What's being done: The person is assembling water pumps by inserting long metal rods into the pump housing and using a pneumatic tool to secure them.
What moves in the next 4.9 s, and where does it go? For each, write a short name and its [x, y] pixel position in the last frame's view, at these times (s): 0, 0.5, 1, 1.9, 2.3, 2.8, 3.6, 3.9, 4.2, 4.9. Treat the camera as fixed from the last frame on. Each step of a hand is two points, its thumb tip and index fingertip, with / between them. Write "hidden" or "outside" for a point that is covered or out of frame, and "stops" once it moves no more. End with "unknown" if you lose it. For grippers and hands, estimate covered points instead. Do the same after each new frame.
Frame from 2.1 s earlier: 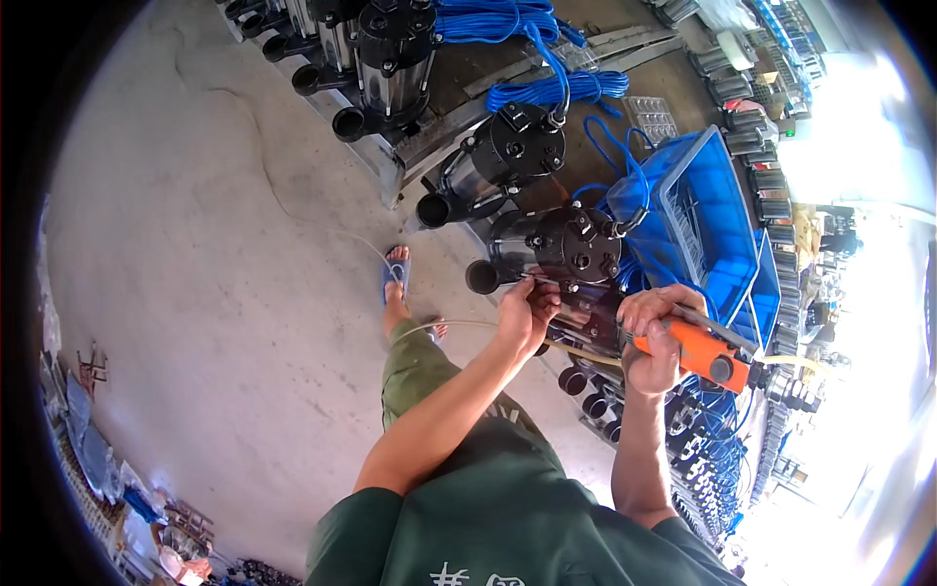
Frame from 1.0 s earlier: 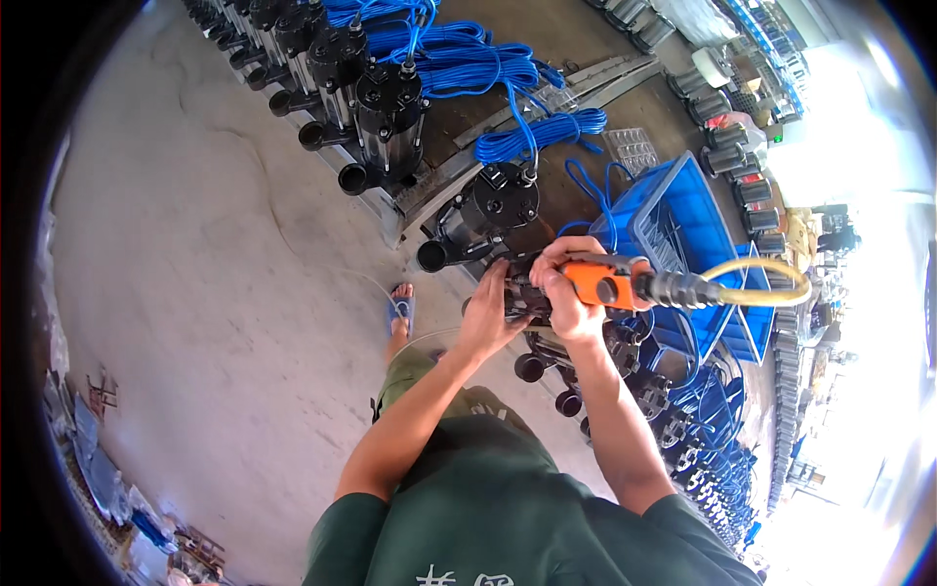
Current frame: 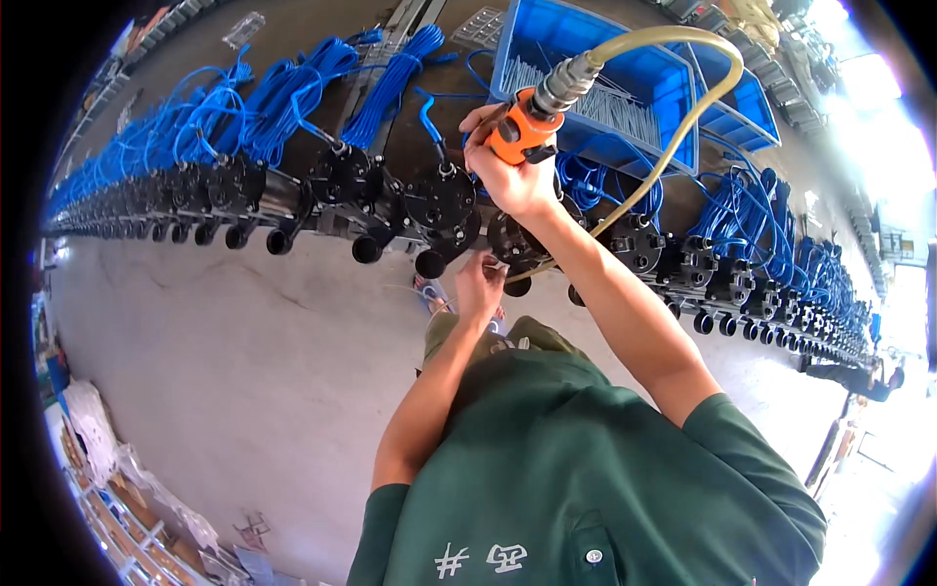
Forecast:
orange pneumatic tool with yellow hose: [523, 129] [521, 114] [569, 206] [750, 307] [718, 243] [663, 217] [686, 183] [667, 168] [589, 197] [710, 185]
left hand: [504, 269]/[493, 254] [504, 257]/[499, 252] [502, 256]/[500, 250] [529, 201]/[547, 204] [528, 217]/[530, 223] [532, 226]/[532, 233] [494, 228]/[492, 223] [500, 228]/[504, 226] [502, 227]/[502, 223] [512, 135]/[518, 127]
right hand: [476, 149]/[471, 134] [472, 140]/[464, 118] [519, 226]/[512, 208] [699, 268]/[711, 240] [660, 208]/[684, 206] [613, 181]/[628, 180] [619, 164]/[649, 161] [590, 166]/[619, 143] [539, 173]/[547, 158] [618, 169]/[633, 127]

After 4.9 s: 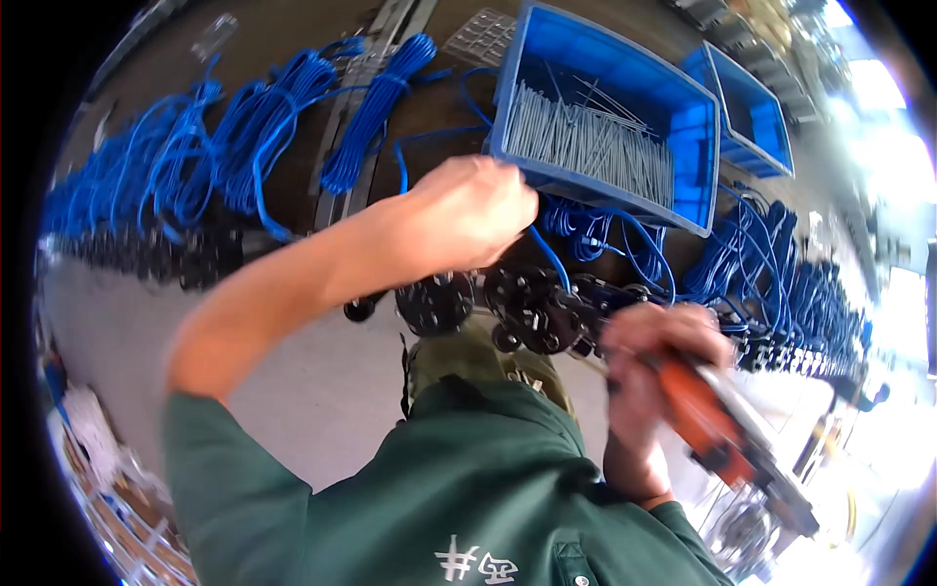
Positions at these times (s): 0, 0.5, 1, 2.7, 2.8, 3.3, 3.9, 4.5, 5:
orange pneumatic tool with yellow hose: [709, 418] [709, 444] [676, 407] [577, 324] [578, 325] [713, 401] [562, 314] [629, 269] [652, 315]
black water pump with blue cable: [534, 311] [534, 311] [534, 311] [526, 309] [525, 308] [538, 285] [524, 314] [524, 286] [519, 286]
left hand: [513, 223]/[521, 210] [535, 309]/[548, 308] [548, 306]/[558, 301] [553, 305]/[496, 280] [553, 305]/[497, 280] [547, 300]/[494, 273] [543, 302]/[490, 276] [530, 297]/[490, 290] [530, 297]/[488, 285]
right hand: [626, 355]/[655, 326] [670, 416]/[691, 384] [626, 383]/[641, 355] [520, 330]/[512, 320] [519, 331]/[512, 321] [640, 382]/[658, 373] [509, 330]/[499, 324] [594, 279]/[596, 265] [600, 315]/[602, 302]

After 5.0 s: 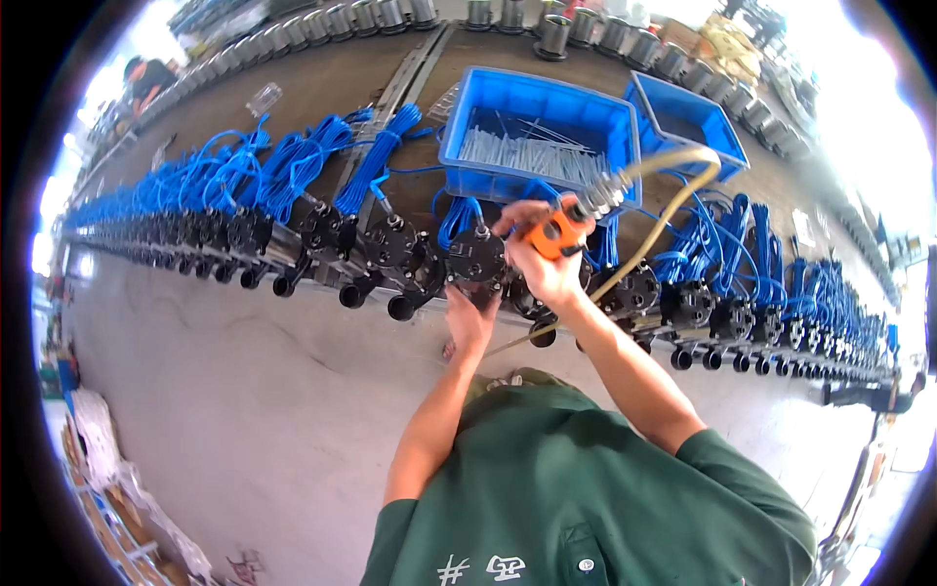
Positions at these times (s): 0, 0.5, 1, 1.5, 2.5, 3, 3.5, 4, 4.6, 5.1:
orange pneumatic tool with yellow hose: [559, 231] [543, 200] [494, 181] [546, 266] [601, 255] [575, 281] [746, 284] [737, 268] [657, 237] [640, 243]
left hand: [498, 295]/[461, 285] [509, 290]/[454, 251] [513, 295]/[470, 251] [509, 295]/[458, 261] [526, 313]/[525, 311] [522, 318]/[521, 314] [570, 221]/[563, 217] [550, 279]/[553, 278] [545, 289]/[549, 287] [549, 284]/[552, 286]
right hand: [513, 237]/[508, 219] [491, 217]/[481, 184] [464, 201]/[457, 182] [497, 273]/[494, 249] [557, 279]/[542, 253] [549, 295]/[524, 264] [695, 265]/[709, 236] [689, 251]/[708, 243] [609, 223]/[623, 211] [596, 231]/[604, 217]

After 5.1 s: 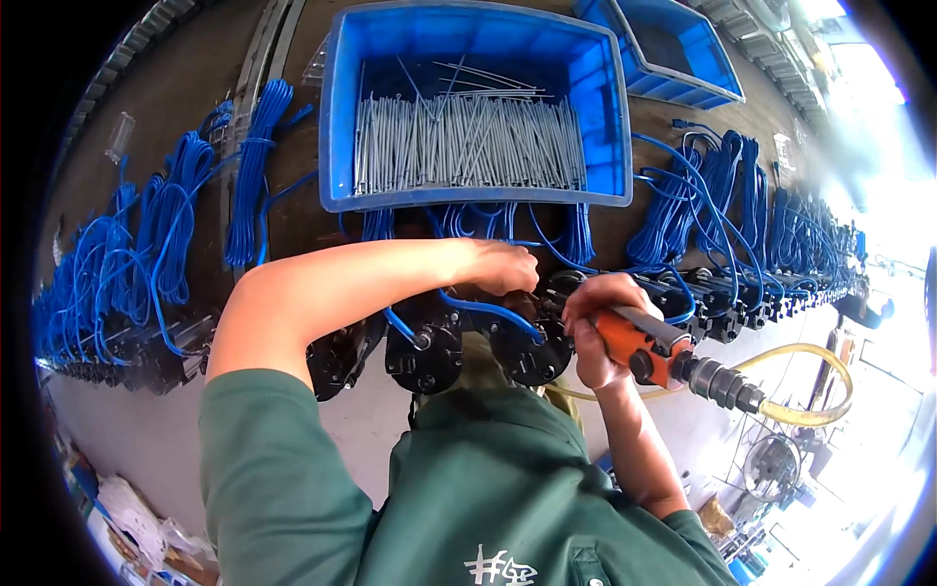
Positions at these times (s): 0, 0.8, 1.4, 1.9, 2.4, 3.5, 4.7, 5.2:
orange pneumatic tool with yellow hose: [640, 346] [687, 462] [544, 320] [692, 445] [675, 396] [600, 278] [664, 310] [593, 278]
black water pump with blue cable: [529, 343] [529, 343] [529, 343] [529, 343] [529, 343] [511, 318] [520, 312] [509, 315]
left hand: [508, 294]/[511, 293] [487, 392]/[483, 378] [488, 347]/[492, 339] [545, 308]/[552, 300] [539, 306]/[550, 303] [525, 311]/[456, 311] [533, 313]/[468, 301] [526, 308]/[493, 314]
right hand: [579, 318]/[589, 285] [598, 434]/[614, 407] [486, 334]/[471, 310] [643, 429]/[656, 391] [625, 384]/[629, 352] [558, 305]/[551, 296] [595, 318]/[600, 300] [563, 297]/[555, 287]

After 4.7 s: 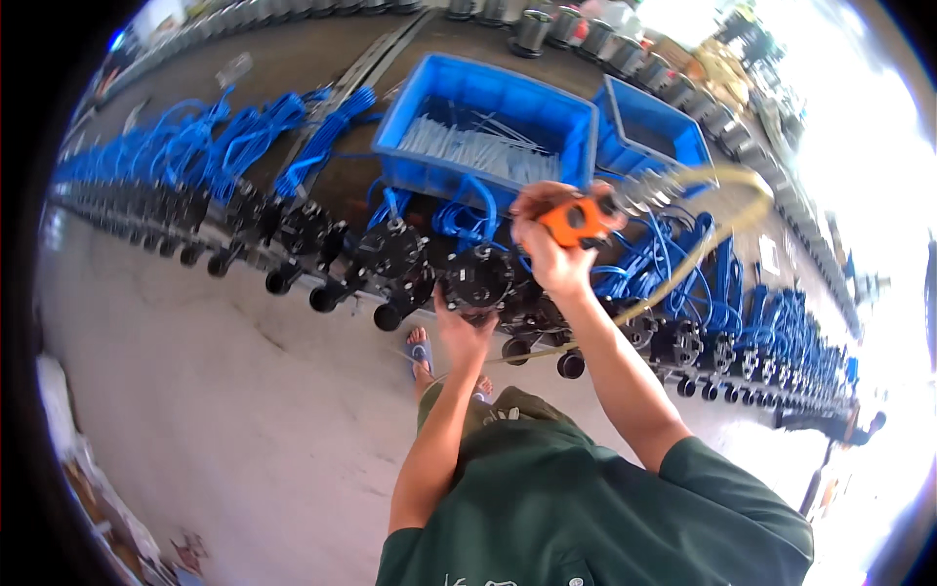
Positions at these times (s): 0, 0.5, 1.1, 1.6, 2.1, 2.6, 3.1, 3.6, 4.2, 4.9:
orange pneumatic tool with yellow hose: [580, 221] [530, 211] [521, 208] [493, 269] [489, 204] [561, 283] [577, 275] [673, 354] [605, 311] [733, 356]
left hand: [493, 316]/[438, 287] [487, 309]/[457, 309] [485, 308]/[454, 301] [502, 312]/[442, 284] [504, 311]/[458, 262] [495, 312]/[449, 264] [495, 308]/[445, 265] [497, 324]/[461, 308] [505, 326]/[505, 319] [569, 238]/[566, 231]
right hand: [523, 223]/[526, 198] [505, 221]/[499, 206] [501, 222]/[496, 200] [452, 285]/[440, 255] [455, 221]/[449, 200] [518, 286]/[517, 263] [525, 285]/[526, 247] [619, 341]/[626, 308] [555, 311]/[556, 287] [688, 324]/[703, 306]

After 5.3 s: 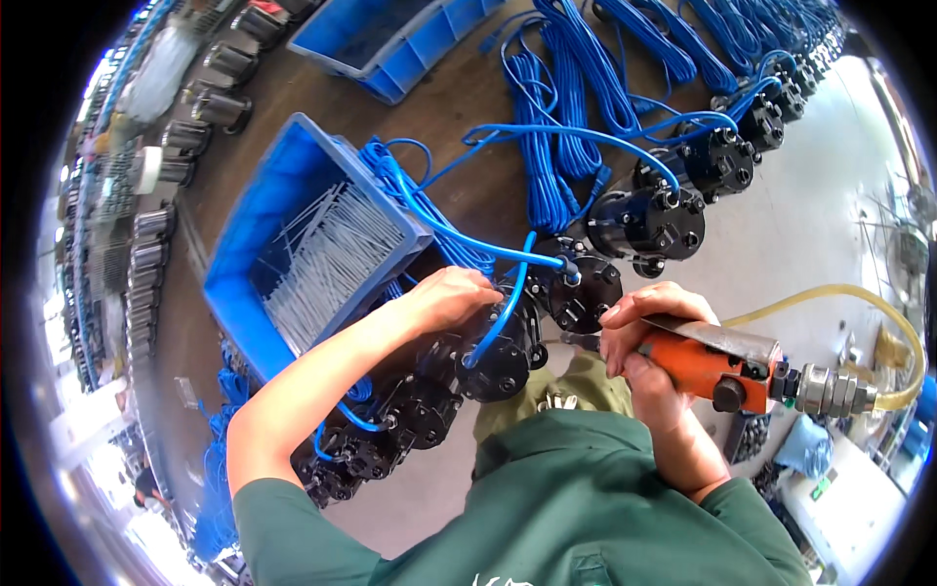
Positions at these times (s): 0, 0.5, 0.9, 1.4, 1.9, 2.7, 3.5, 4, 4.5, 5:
orange pneumatic tool with yellow hose: [709, 368] [583, 365] [564, 323] [509, 474] [466, 410] [445, 345] [426, 372] [423, 369] [446, 431] [592, 452]
left hand: [480, 305]/[495, 300] [493, 305]/[502, 299] [500, 299]/[503, 297] [477, 335]/[478, 324] [476, 328]/[474, 320] [393, 396]/[387, 381] [472, 313]/[473, 288] [472, 326]/[467, 303] [500, 354]/[495, 342] [535, 299]/[533, 292]
right hand: [628, 356]/[632, 298] [506, 343]/[513, 309] [503, 318]/[501, 278] [472, 442]/[460, 382] [425, 391]/[417, 372] [419, 370]/[392, 361] [413, 375]/[383, 369] [415, 374]/[381, 369] [433, 422]/[393, 409] [561, 445]/[534, 412]

